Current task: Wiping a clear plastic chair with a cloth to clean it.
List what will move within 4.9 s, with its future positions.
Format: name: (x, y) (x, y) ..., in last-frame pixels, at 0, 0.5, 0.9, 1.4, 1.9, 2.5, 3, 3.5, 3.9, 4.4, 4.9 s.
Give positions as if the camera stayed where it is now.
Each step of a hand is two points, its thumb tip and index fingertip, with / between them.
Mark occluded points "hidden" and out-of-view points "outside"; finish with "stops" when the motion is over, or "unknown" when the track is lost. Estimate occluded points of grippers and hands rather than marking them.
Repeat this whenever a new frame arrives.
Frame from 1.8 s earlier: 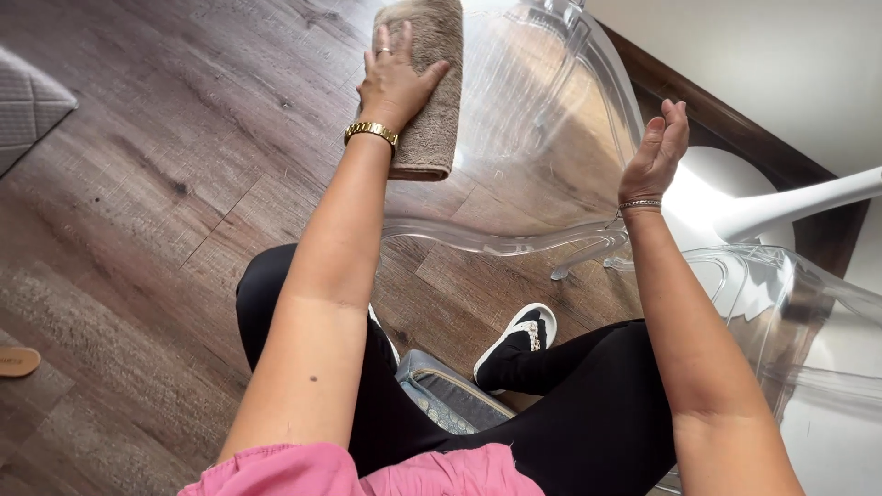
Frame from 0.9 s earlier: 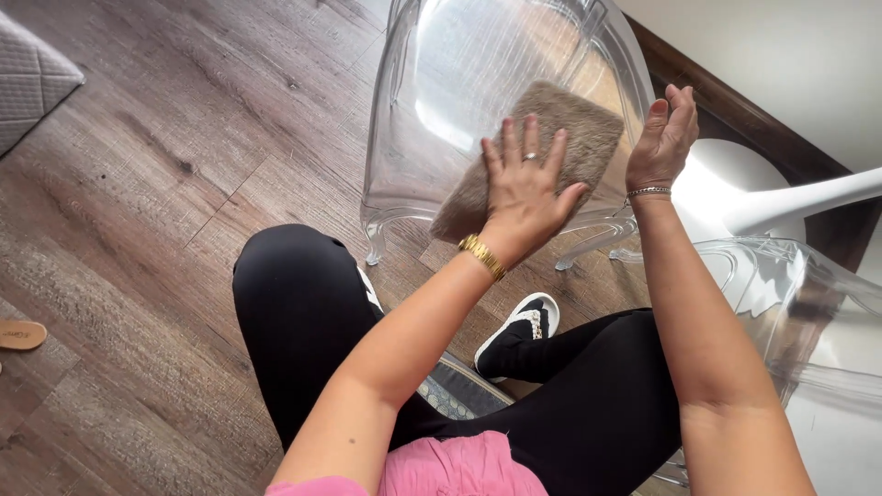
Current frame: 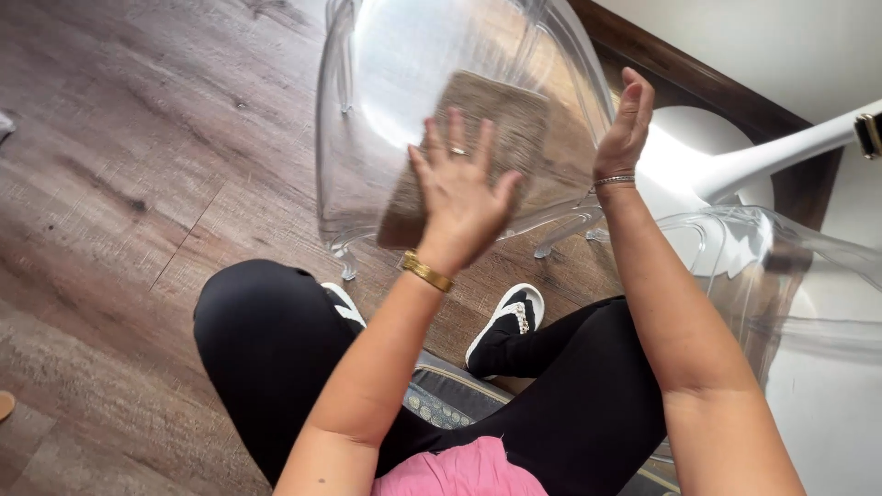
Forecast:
folded brown cloth: (466, 163) (455, 131) (405, 143) (444, 113) (567, 112) (480, 166) (545, 77) (445, 141) (526, 49) (450, 131) (509, 37)
left hand: (517, 171)/(485, 121) (517, 114)/(489, 66) (446, 120)/(417, 90) (364, 97)/(326, 78) (365, 86)/(322, 66) (369, 99)/(323, 69) (370, 98)/(324, 69) (367, 91)/(329, 74) (364, 86)/(326, 75) (375, 90)/(341, 79) (377, 91)/(337, 78)
right hand: (640, 96)/(623, 71) (644, 97)/(625, 73) (583, 97)/(590, 79) (405, 136)/(432, 88) (539, 125)/(567, 90) (499, 236)/(480, 188) (521, 106)/(539, 55) (462, 174)/(440, 137) (523, 68)/(519, 25) (472, 163)/(447, 121) (467, 44)/outside

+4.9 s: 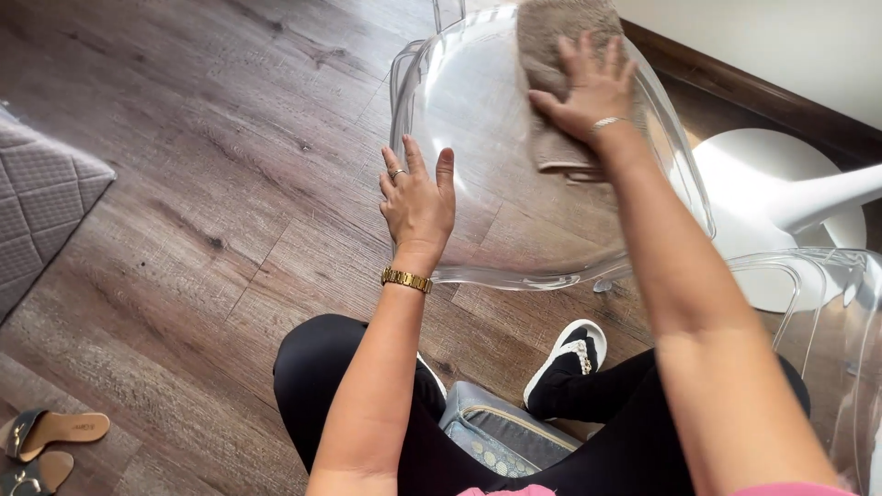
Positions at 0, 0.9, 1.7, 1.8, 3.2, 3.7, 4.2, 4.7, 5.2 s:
folded brown cloth: (573, 83) (621, 152) (623, 153) (565, 182) (648, 144) (532, 186) (581, 171) (528, 83) (664, 112)
right hand: (530, 93)/(558, 37) (589, 160)/(598, 119) (585, 162)/(592, 126) (537, 202)/(532, 161) (617, 147)/(625, 111) (518, 216)/(504, 176) (547, 184)/(552, 145) (496, 92)/(502, 55) (645, 89)/(657, 61)

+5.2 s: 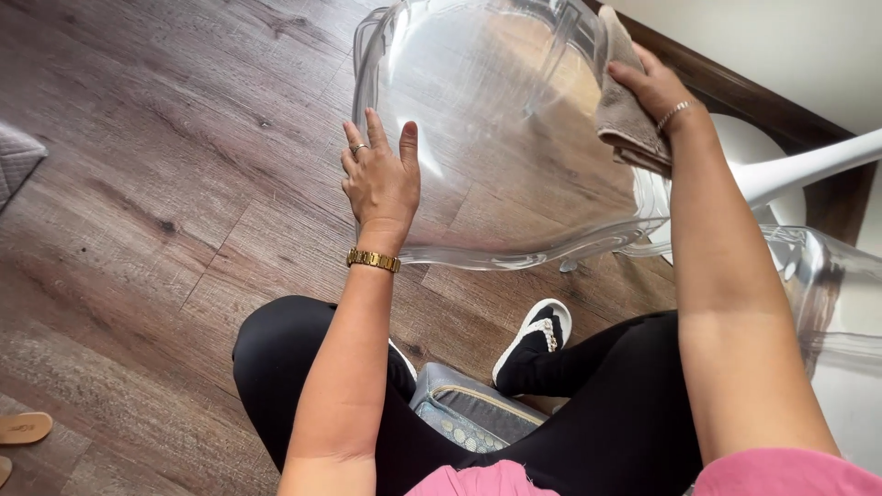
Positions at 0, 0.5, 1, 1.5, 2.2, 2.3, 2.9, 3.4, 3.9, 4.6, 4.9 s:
folded brown cloth: (628, 94) (644, 199) (493, 185) (625, 131) (613, 123) (614, 131) (550, 140) (541, 171) (486, 193) (416, 183) (400, 180)
left hand: (412, 125)/(367, 111) (412, 127)/(366, 115) (411, 126)/(370, 114) (412, 129)/(369, 114) (403, 124)/(367, 112) (403, 124)/(367, 113) (400, 133)/(367, 115) (414, 128)/(366, 103) (537, 197)/(507, 163) (460, 204)/(427, 140) (448, 175)/(410, 126)
right hand: (610, 70)/(622, 43) (635, 169)/(669, 149) (459, 236)/(442, 185) (580, 130)/(600, 95) (578, 130)/(590, 94) (576, 137)/(593, 103) (519, 153)/(520, 121) (509, 181)/(518, 137) (588, 142)/(598, 125) (578, 151)/(602, 127) (579, 150)/(605, 126)

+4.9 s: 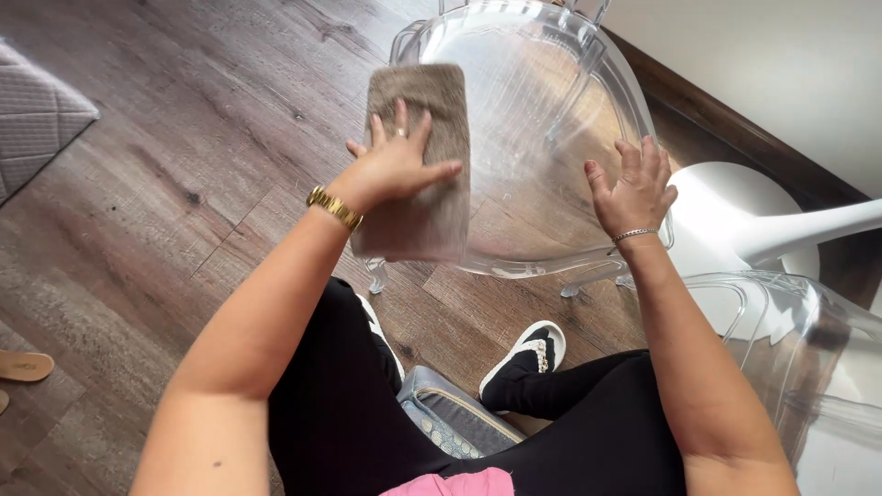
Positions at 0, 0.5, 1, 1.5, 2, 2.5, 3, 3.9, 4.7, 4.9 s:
folded brown cloth: (415, 163) (418, 112) (419, 179) (487, 133) (511, 180) (493, 165) (616, 134) (590, 144) (594, 143) (493, 137)
left hand: (460, 163)/(433, 115) (455, 112)/(402, 57) (471, 206)/(437, 140) (544, 159)/(518, 101) (555, 213)/(542, 145) (502, 140)/(497, 116) (443, 114)/(415, 85) (444, 113)/(412, 85) (439, 110)/(409, 85) (438, 109)/(410, 83)
right hand: (590, 163)/(619, 144) (590, 160)/(619, 142) (592, 159)/(621, 143) (593, 156)/(621, 141) (627, 153)/(623, 141) (491, 186)/(487, 148) (596, 144)/(618, 113) (570, 171)/(570, 133) (557, 174)/(575, 122) (480, 176)/(467, 134)

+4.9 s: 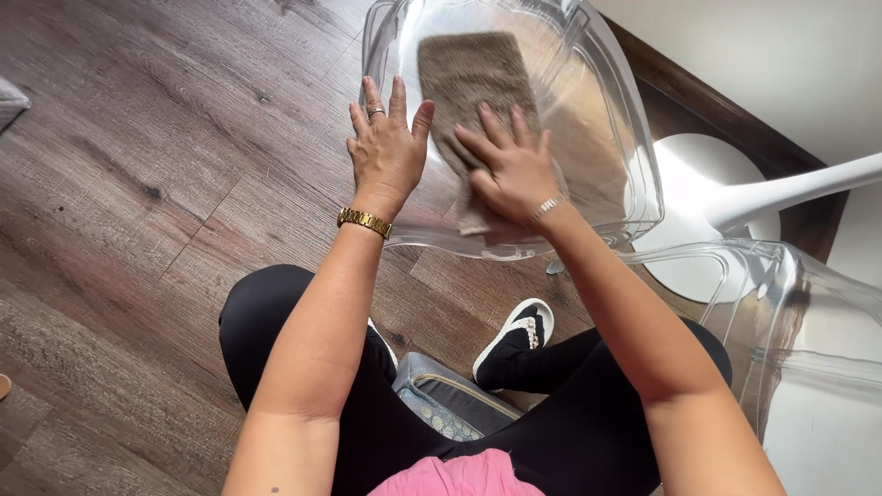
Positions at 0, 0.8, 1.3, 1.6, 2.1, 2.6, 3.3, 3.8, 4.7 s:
folded brown cloth: (487, 132) (625, 145) (620, 233) (641, 232) (533, 220) (591, 142) (474, 175) (570, 186) (503, 199)
left hand: (430, 106)/(397, 78) (436, 107)/(402, 76) (433, 109)/(398, 74) (432, 107)/(398, 74) (434, 109)/(398, 75) (428, 114)/(396, 79) (404, 99)/(397, 82) (421, 102)/(395, 80) (371, 87)/(385, 79)
right hand: (476, 174)/(458, 130) (622, 128)/(655, 111) (689, 226)/(678, 214) (656, 230)/(665, 226) (453, 249)/(462, 229) (541, 158)/(560, 139) (422, 214)/(425, 158) (553, 255)/(551, 203) (494, 251)/(488, 223)

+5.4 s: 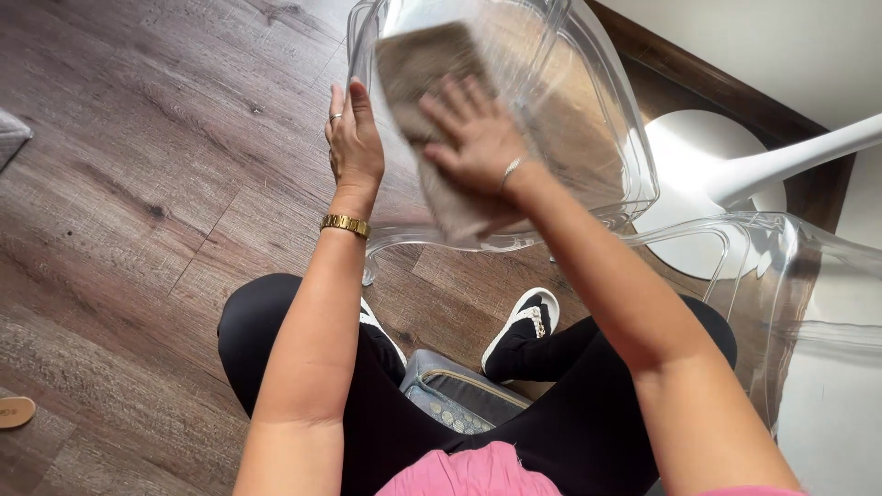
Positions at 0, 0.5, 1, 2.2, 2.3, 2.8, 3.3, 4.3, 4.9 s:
folded brown cloth: (449, 130) (585, 67) (425, 90) (369, 115) (369, 130) (407, 157) (426, 216) (489, 118) (551, 157)
clear plastic chair: (499, 117) (499, 117) (499, 117) (499, 117) (499, 117) (531, 102) (541, 102) (541, 102) (537, 113)
left hand: (358, 91)/(358, 82) (366, 89)/(355, 83) (356, 92)/(348, 83) (409, 105)/(353, 64) (401, 108)/(339, 76) (439, 129)/(380, 111) (418, 192)/(406, 171) (563, 137)/(533, 88) (495, 144)/(465, 114)
right hand: (424, 150)/(424, 101) (556, 73)/(576, 30) (387, 102)/(401, 56) (548, 151)/(559, 128) (530, 181)/(547, 142) (573, 104)/(578, 98) (583, 102)/(596, 87) (614, 92)/(597, 86) (604, 100)/(602, 84)

